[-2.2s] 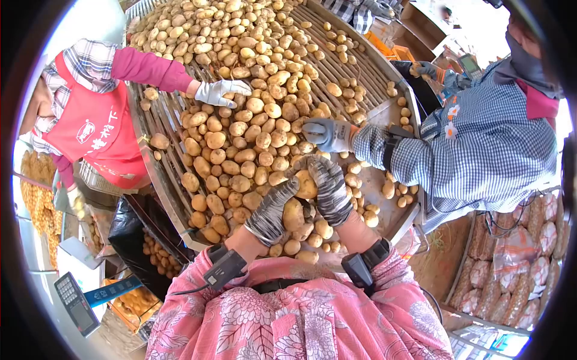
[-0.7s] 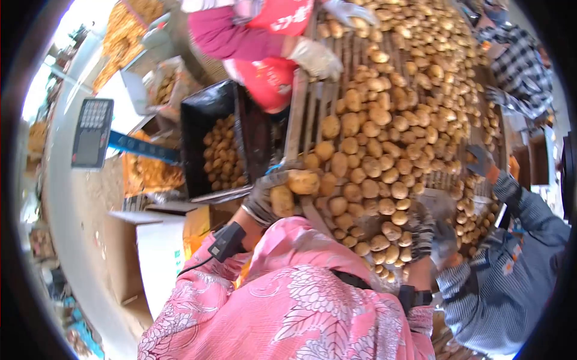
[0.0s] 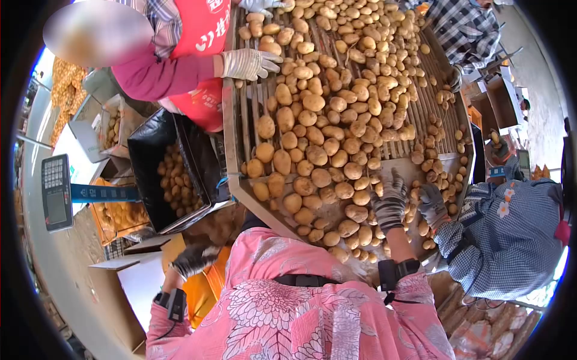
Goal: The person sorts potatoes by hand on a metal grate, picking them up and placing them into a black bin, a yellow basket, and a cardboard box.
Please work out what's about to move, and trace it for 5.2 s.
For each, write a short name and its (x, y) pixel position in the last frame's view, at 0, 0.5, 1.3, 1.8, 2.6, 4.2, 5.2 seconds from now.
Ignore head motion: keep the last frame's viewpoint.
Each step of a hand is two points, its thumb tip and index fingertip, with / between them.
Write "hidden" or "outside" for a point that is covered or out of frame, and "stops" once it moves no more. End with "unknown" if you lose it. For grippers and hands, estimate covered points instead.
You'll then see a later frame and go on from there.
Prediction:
handful of three round potatoes: hidden hidden hidden hidden hidden (369, 211) (379, 198)
left hand: (216, 260)/(214, 249) (284, 119)/(269, 93) (369, 206)/(385, 185) (316, 205)/(324, 198) (368, 167)/(371, 174) (383, 200)/(389, 191) (376, 158)/(395, 186)
right hand: (372, 191)/(381, 173) (355, 117)/(363, 94) (386, 191)/(395, 172) (398, 174)/(402, 165) (408, 164)/(414, 158) (392, 203)/(396, 178) (406, 177)/(401, 165)

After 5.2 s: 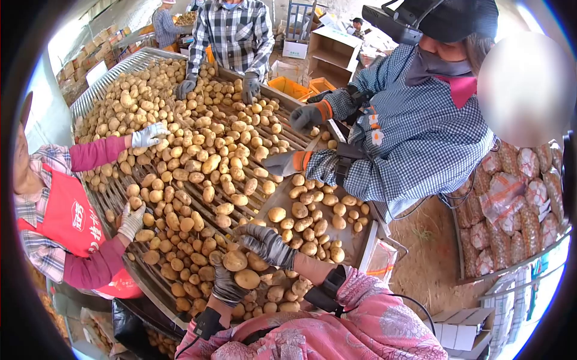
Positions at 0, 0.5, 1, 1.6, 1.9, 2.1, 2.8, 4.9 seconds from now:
handful of three round potatoes: (243, 267) (199, 288) outside hidden hidden hidden hidden hidden
pair of potatoes: hidden hidden hidden hidden hidden (266, 271) (250, 280) (218, 294)
left hand: (209, 251)/(252, 244) (163, 291)/(193, 273) outside outside (218, 318)/(216, 316) (254, 275)/(253, 270) (238, 257)/(259, 257) (212, 290)/(218, 281)
right hand: (242, 239)/(238, 231) (271, 265)/(263, 251) (284, 282)/(271, 263) (314, 269)/(313, 256) (295, 288)/(285, 273) (271, 282)/(264, 260) (243, 267)/(237, 260) (326, 267)/(325, 259)

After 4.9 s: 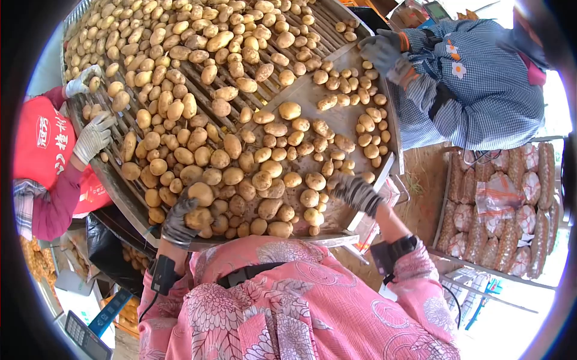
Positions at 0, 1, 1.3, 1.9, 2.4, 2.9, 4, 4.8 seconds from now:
pair of potatoes: (199, 206) (162, 244) (154, 285) hidden hidden hidden hidden hidden
oval yellow potato: hidden (309, 204) (275, 191) (224, 188) (173, 253) hidden hidden hidden
left hand: (192, 201)/(202, 187) (140, 236)/(160, 222) (141, 287)/(147, 265) (189, 292)/(189, 282) (171, 248)/(169, 234) (151, 337)/(148, 338) (214, 199)/(209, 179) (158, 205)/(147, 185)
right hand: (333, 189)/(333, 179) (310, 214)/(306, 192) (276, 195)/(270, 177) (241, 151)/(214, 162) (235, 153)/(222, 153) (275, 140)/(265, 143) (240, 183)/(236, 175) (262, 153)/(257, 154)

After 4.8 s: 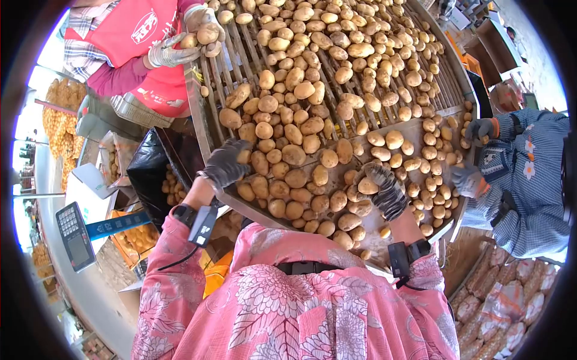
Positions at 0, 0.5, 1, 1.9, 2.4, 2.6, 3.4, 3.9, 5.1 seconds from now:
handful of four potatoes: hidden (276, 180) (237, 203) (247, 199) (268, 203) (281, 198) hidden hidden hidden
left hand: (244, 163)/(242, 139) (279, 165)/(283, 156) (219, 183)/(251, 178) (219, 175)/(248, 169) (244, 174)/(278, 171) (258, 175)/(288, 175) (183, 201)/(185, 190) (248, 199)/(249, 176) (253, 174)/(265, 167)
right hand: (372, 170)/(364, 168) (334, 153)/(320, 131) (325, 184)/(316, 170) (303, 183)/(301, 165) (319, 177)/(313, 171) (296, 171)/(301, 175) (349, 222)/(344, 215) (301, 215)/(289, 205) (360, 186)/(351, 169)

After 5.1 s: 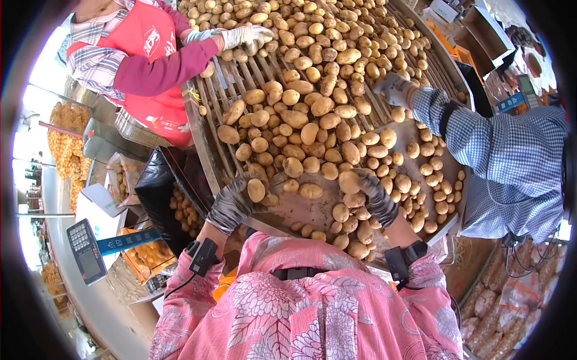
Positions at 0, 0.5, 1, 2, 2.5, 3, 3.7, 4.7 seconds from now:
handful of brown potatoes: (256, 190) (318, 186) (301, 186) (286, 202) (287, 209) (278, 205) (294, 192) (297, 173)
left hand: (249, 183)/(261, 176) (307, 165)/(316, 161) (288, 166)/(309, 170) (276, 196)/(292, 184) (281, 204)/(296, 196) (276, 193)/(288, 193) (283, 172)/(305, 181) (266, 154)/(308, 155)
right hand: (353, 187)/(345, 172) (387, 166)/(363, 157) (414, 178)/(414, 169) (392, 186)/(394, 169) (371, 222)/(375, 205) (376, 224)/(381, 212) (405, 169)/(415, 155) (314, 185)/(322, 154)

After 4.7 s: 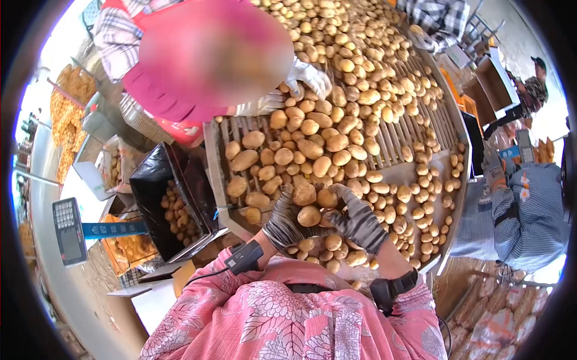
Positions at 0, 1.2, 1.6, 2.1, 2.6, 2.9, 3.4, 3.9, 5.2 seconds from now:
small round potato: hidden hidden (286, 193) (284, 197) (296, 199) (297, 198) (292, 198) (330, 228) hidden
left hand: (286, 181)/(323, 189) (293, 168)/(288, 146) (291, 192)/(292, 180) (286, 179)/(287, 184) (301, 179)/(301, 187) (301, 179)/(302, 186) (297, 178)/(297, 186) (340, 216)/(350, 202) (165, 221)/(166, 220)
right hand: (326, 217)/(335, 189) (369, 242)/(374, 231) (412, 221)/(422, 214) (388, 228)/(393, 217) (416, 202)/(427, 194) (422, 188)/(431, 177) (407, 202)/(416, 182) (374, 224)/(382, 196) (398, 233)/(398, 222)

